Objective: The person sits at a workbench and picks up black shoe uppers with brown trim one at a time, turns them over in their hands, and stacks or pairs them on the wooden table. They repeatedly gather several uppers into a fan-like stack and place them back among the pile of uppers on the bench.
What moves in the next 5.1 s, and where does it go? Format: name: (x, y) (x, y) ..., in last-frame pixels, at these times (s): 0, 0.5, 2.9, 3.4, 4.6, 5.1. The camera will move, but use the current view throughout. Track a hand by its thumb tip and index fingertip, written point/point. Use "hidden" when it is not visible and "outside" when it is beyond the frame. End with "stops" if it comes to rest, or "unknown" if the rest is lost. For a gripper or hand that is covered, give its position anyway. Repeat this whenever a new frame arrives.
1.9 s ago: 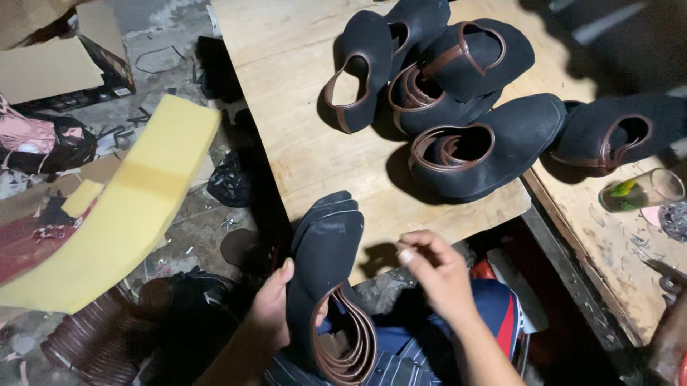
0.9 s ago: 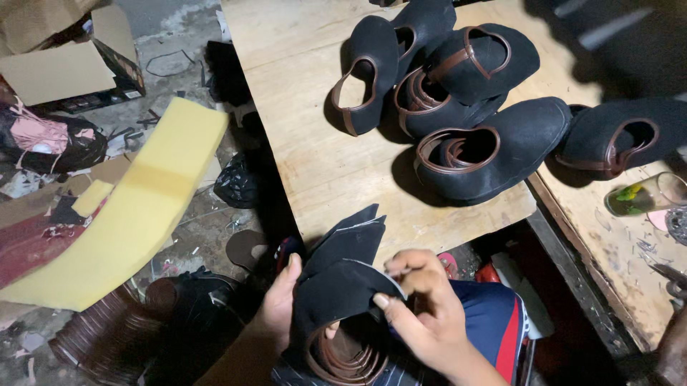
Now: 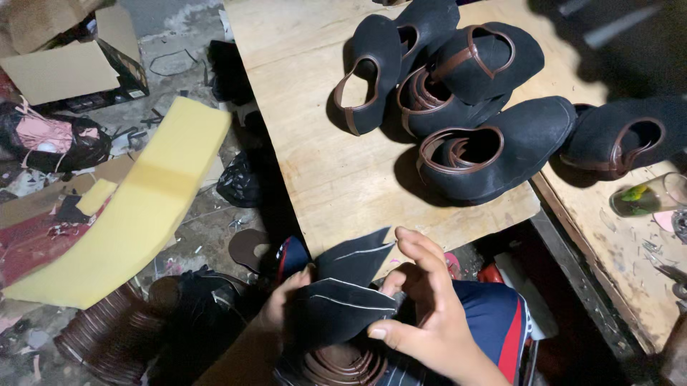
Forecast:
stack of black shoe uppers with brown trim: (341, 311) (328, 280) outside outside outside outside
black shoe upper with brown trim and lining: (248, 248) (248, 248) (248, 248) (248, 248) (248, 248) (211, 180)
left hand: (304, 269)/(329, 265) (305, 240)/(330, 247) outside (326, 11)/outside (213, 223)/(220, 217) (230, 213)/(237, 209)
right hand: (376, 333)/(403, 249) (361, 325)/(371, 303) (436, 191)/(446, 180) (441, 191)/(452, 183) unknown

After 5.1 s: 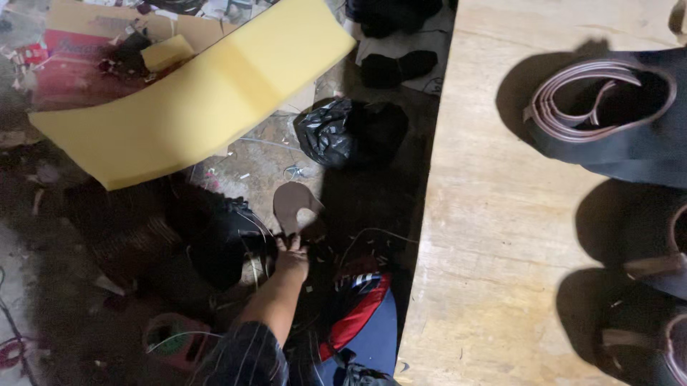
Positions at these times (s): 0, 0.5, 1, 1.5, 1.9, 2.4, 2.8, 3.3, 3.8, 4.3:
black shoe upper with brown trim and lining: (295, 209) (325, 255) outside outside outside outside outside outside outside outside
left hand: (298, 269)/(305, 258) (327, 266)/(316, 249) outside outside outside outside outside outside outside outside

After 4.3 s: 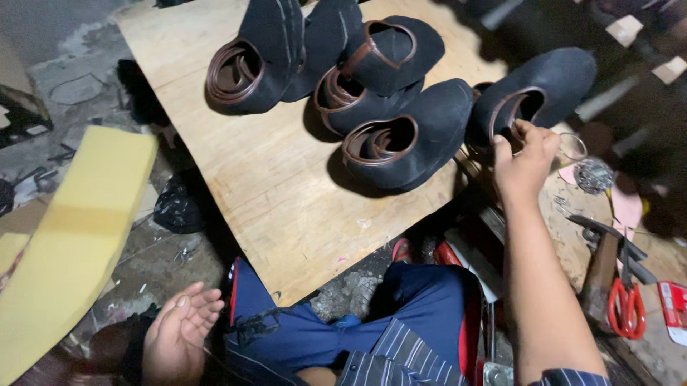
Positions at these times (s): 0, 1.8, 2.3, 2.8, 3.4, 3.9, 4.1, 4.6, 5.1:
stack of black shoe uppers with brown trim: (258, 59) (258, 59) (258, 59) (258, 59) (276, 45) (255, 29) (183, 28) (279, 177) (290, 203)
bundle of black leather pieces: hidden (175, 297) (193, 307) (206, 344) hidden hidden hidden hidden hidden
left hand: (181, 297)/(199, 283) (104, 297)/(109, 293) (150, 309)/(153, 314) (196, 301)/(193, 308) (270, 111)/(264, 70) (272, 88)/(261, 80) (255, 79)/(244, 75) (315, 218)/(299, 200) (254, 237)/(245, 229)

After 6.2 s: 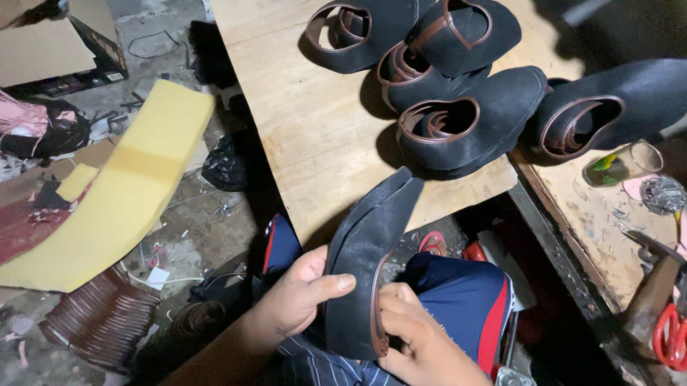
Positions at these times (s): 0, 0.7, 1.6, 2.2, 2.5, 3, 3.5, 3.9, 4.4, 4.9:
stack of black shoe uppers with brown trim: (363, 263) (357, 216) (353, 210) (273, 194) (292, 202) (316, 200) (309, 230) (325, 232) (307, 203) (301, 183)
nested pair of black shoe uppers: hidden hidden hidden (370, 164) (349, 168) (368, 175) (368, 175) (368, 175) (368, 175) (372, 166)
left hand: (351, 280)/(371, 258) (345, 244)/(375, 225) (339, 238)/(368, 220) (259, 217)/(280, 194) (280, 228)/(293, 204) (295, 241)/(313, 215) (266, 230)/(268, 249) (282, 230)/(315, 230) (280, 214)/(283, 194) (294, 198)/(275, 177)
right hand: (372, 351)/(371, 335) (384, 307)/(402, 284) (379, 307)/(393, 299) (386, 244)/(380, 218) (366, 241)/(361, 216) (340, 283)/(346, 266) (360, 253)/(343, 226) (363, 251)/(355, 235) (369, 244)/(377, 214) (381, 236)/(393, 210)

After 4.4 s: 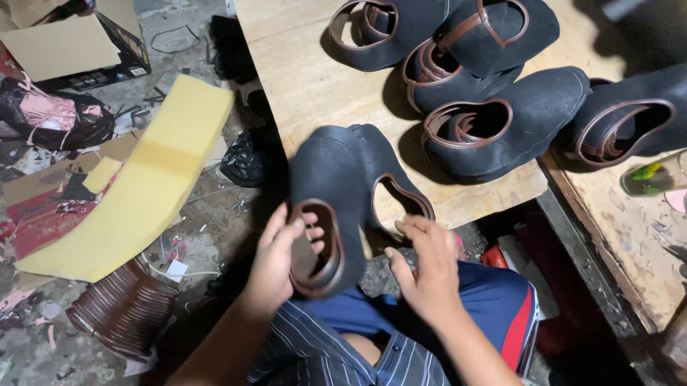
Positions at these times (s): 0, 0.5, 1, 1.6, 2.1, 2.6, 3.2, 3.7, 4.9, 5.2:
stack of black shoe uppers with brown trim: (325, 209) (319, 188) (319, 191) (287, 111) (313, 92) stops
nested bunch of black shoe uppers: (386, 30) (386, 30) (386, 30) (386, 30) (386, 30) (386, 30) outside outside (382, 215) (381, 218)
left hand: (299, 221)/(301, 200) (312, 203)/(294, 181) (291, 199)/(284, 183) (288, 130)/(288, 116) (340, 80)/(334, 53) (360, 15)/(357, 5) (392, 33)/(406, 3) (415, 83)/(400, 61) (387, 294)/(425, 264) (382, 286)/(416, 273)
right hand: (388, 257)/(397, 227) (400, 247)/(413, 221) (469, 259)/(496, 235) (491, 263)/(514, 251) (490, 257)/(509, 248) (484, 241)/(503, 234) (487, 247)/(504, 240) (485, 252)/(504, 235) (459, 327)/(459, 312) (428, 342)/(451, 334)

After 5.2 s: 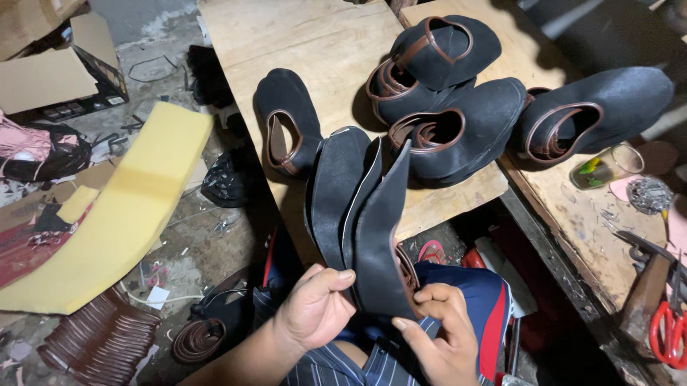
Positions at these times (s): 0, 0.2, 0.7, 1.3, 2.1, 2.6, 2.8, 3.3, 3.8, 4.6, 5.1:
nested pair of black shoe uppers: (361, 181) (361, 181) (361, 181) (361, 181) (361, 181) (361, 181) (361, 181) (361, 200) (357, 190) (309, 198) (309, 198)
nested bunch of black shoe uppers: (354, 220) (344, 218) (347, 217) (314, 217) (283, 212) (263, 216) (264, 215) (251, 206) (256, 207) (200, 204) (203, 211)
black shoe upper with brown trim: (384, 236) (416, 245) (404, 245) (423, 236) (411, 220) (385, 200) (358, 189) (377, 216) (372, 208) (285, 125) (263, 101)
left hand: (349, 270)/(379, 257) (334, 264)/(368, 244) (351, 266)/(375, 258) (291, 253)/(327, 234) (246, 245)/(280, 232) (224, 239)/(258, 230) (226, 239)/(260, 232) (216, 239)/(251, 222) (221, 242)/(255, 225) (174, 241)/(209, 222) (172, 241)/(206, 223)
right hand: (399, 324)/(417, 313) (407, 325)/(425, 320) (407, 320)/(419, 309) (430, 313)/(447, 299) (417, 294)/(430, 282) (390, 280)/(397, 268) (364, 262)/(368, 238) (384, 280)/(378, 265) (376, 280)/(374, 263) (315, 201)/(312, 184) (299, 196)/(309, 144)

